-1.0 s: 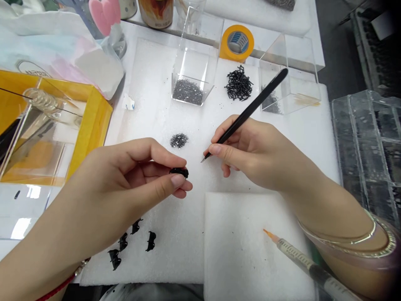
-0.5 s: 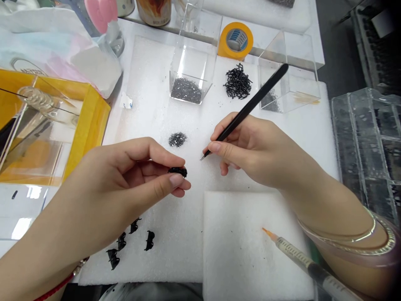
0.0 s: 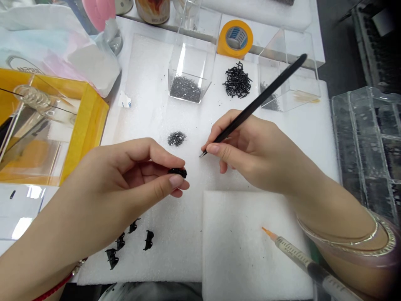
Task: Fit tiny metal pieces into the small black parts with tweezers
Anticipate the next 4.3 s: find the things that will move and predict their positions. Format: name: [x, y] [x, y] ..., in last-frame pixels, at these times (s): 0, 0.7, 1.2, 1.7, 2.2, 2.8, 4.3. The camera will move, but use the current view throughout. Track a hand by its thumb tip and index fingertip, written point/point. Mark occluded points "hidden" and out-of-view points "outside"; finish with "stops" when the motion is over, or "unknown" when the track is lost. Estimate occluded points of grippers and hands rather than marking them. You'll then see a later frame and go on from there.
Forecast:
black tweezers: [254, 105] [253, 105] [253, 103] [267, 98] hidden hidden hidden
small black plastic part: [177, 173] [180, 177] [180, 178] [179, 172] [189, 170] stops
left hand: [188, 173]/[184, 169] [188, 181]/[188, 177] [189, 180]/[189, 176] [183, 172]/[183, 166] [197, 175]/[196, 150] [195, 173]/[193, 154] [191, 176]/[178, 172]
right hand: [208, 147]/[212, 144] [209, 145]/[214, 141] [208, 145]/[214, 142] [214, 137]/[226, 134] [222, 137]/[242, 148] [227, 151]/[263, 158] [223, 148]/[242, 152]

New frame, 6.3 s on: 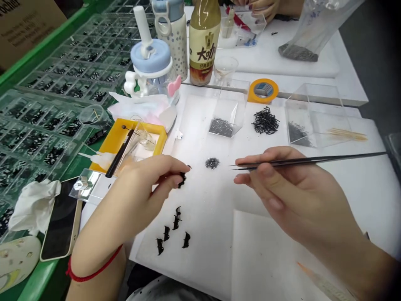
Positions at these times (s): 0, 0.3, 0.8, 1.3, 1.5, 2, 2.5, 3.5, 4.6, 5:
black tweezers: [308, 161] [306, 161] [336, 146] [315, 135] [307, 135] [302, 135] [299, 135] [319, 161] [319, 160] [312, 161]
small black plastic part: [160, 246] [160, 246] [160, 248] [220, 215] [253, 198] [243, 190] [242, 185] [241, 188] [243, 189] [244, 191]
left hand: [178, 177]/[188, 174] [172, 183]/[181, 173] [163, 249]/[154, 249] unknown
right hand: [256, 164]/[260, 162] [248, 165]/[251, 163] [269, 152]/[276, 150] [277, 161]/[288, 157] [276, 155]/[285, 154] [272, 153]/[284, 153] [270, 154]/[280, 154] [261, 168]/[279, 177] [263, 166]/[282, 173] [263, 168]/[279, 175]

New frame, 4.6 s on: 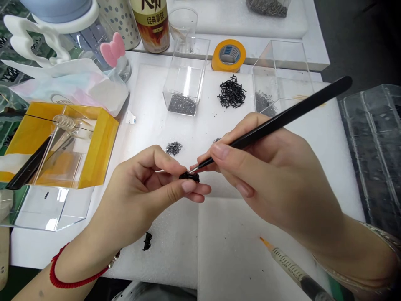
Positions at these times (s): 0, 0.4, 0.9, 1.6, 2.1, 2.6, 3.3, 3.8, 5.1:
black tweezers: [271, 125] [264, 128] [262, 128] [263, 119] [231, 125] [223, 135] [219, 132] [224, 132] [221, 135]
small black plastic part: [190, 177] [190, 180] [191, 180] [175, 168] [129, 134] [126, 130] [131, 133] [137, 136] [137, 136]
left hand: [195, 182]/[184, 176] [197, 185]/[186, 177] [198, 187]/[188, 179] [181, 170]/[168, 163] [138, 139]/[126, 126] [136, 133]/[125, 118] [139, 138]/[130, 121] [146, 141]/[138, 125] [146, 143]/[138, 126]
right hand: [209, 144]/[230, 150] [211, 147]/[228, 153] [209, 148]/[237, 155] [208, 134]/[223, 137] [183, 140]/[195, 141] [177, 151]/[186, 151] [182, 157]/[188, 156] stops

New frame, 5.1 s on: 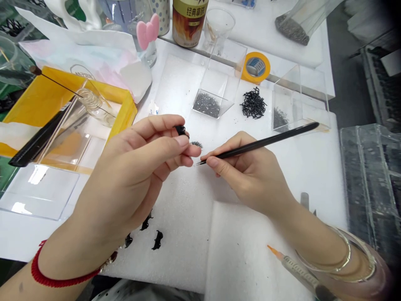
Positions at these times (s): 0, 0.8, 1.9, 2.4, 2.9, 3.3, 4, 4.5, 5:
black tweezers: [259, 144] [254, 148] [258, 143] [318, 144] [322, 146] [325, 147] [315, 147] [306, 144] [296, 144]
small black plastic part: [181, 130] [185, 134] [189, 136] [211, 162] [215, 165] [214, 165] [216, 168] stops
left hand: [188, 139]/[186, 120] [191, 140]/[189, 124] [197, 148]/[194, 132] [218, 166]/[216, 155] [219, 171]/[218, 159] [217, 169]/[217, 158] [221, 171]/[222, 162] [223, 173]/[224, 165] [221, 174]/[224, 165]
right hand: [207, 158]/[215, 159] [202, 162]/[210, 163] [210, 158]/[220, 159] [256, 152]/[276, 153] [247, 156]/[267, 158] [253, 155]/[269, 158] [252, 156]/[268, 157] [247, 156]/[265, 156] [247, 154]/[258, 155]

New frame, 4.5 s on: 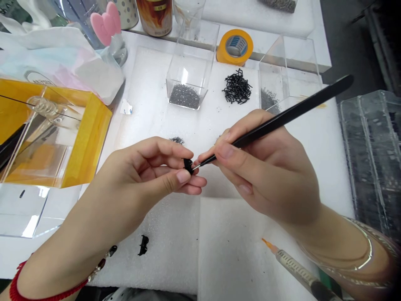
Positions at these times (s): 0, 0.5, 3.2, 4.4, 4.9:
black tweezers: [274, 124] [265, 125] [288, 151] [282, 98] [277, 100]
left hand: [195, 168]/[194, 159] [194, 170]/[195, 159] [124, 246]/[129, 224] [208, 204]/[203, 183] [219, 219]/[198, 188]
right hand: [216, 146]/[232, 144] [216, 144]/[228, 144] [263, 180]/[272, 191] [245, 129]/[252, 125] [241, 129]/[249, 126]

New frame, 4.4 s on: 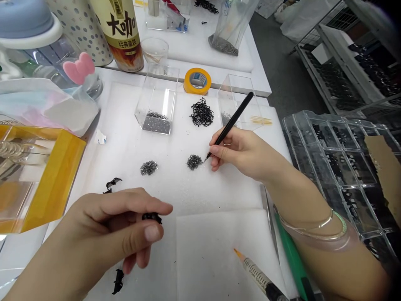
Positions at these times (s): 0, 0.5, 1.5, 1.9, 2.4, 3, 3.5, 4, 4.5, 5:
black tweezers: [230, 125] [227, 126] [224, 150] [229, 155] [234, 155] [244, 122] [231, 121] [234, 118] [231, 118] [237, 114]
small black plastic part: [152, 218] [154, 226] [153, 196] [158, 200] [157, 199] [115, 172] [121, 173] [124, 175] [126, 176] [128, 177]
left hand: [172, 226]/[166, 207] [172, 242]/[155, 216] [168, 196]/[159, 194] [177, 200]/[158, 201] [171, 201]/[154, 205] [130, 169]/[120, 167] [137, 171]/[125, 170] [139, 173]/[126, 171] [142, 174]/[130, 175] [146, 173]/[135, 174]
right hand: [209, 149]/[213, 146] [206, 149]/[211, 146] [190, 169]/[196, 173] [180, 178]/[186, 177] [182, 175]/[190, 175] [200, 151]/[202, 151] [205, 149]/[209, 150] [206, 147]/[210, 148] [205, 148]/[207, 148] [208, 146]/[210, 145]

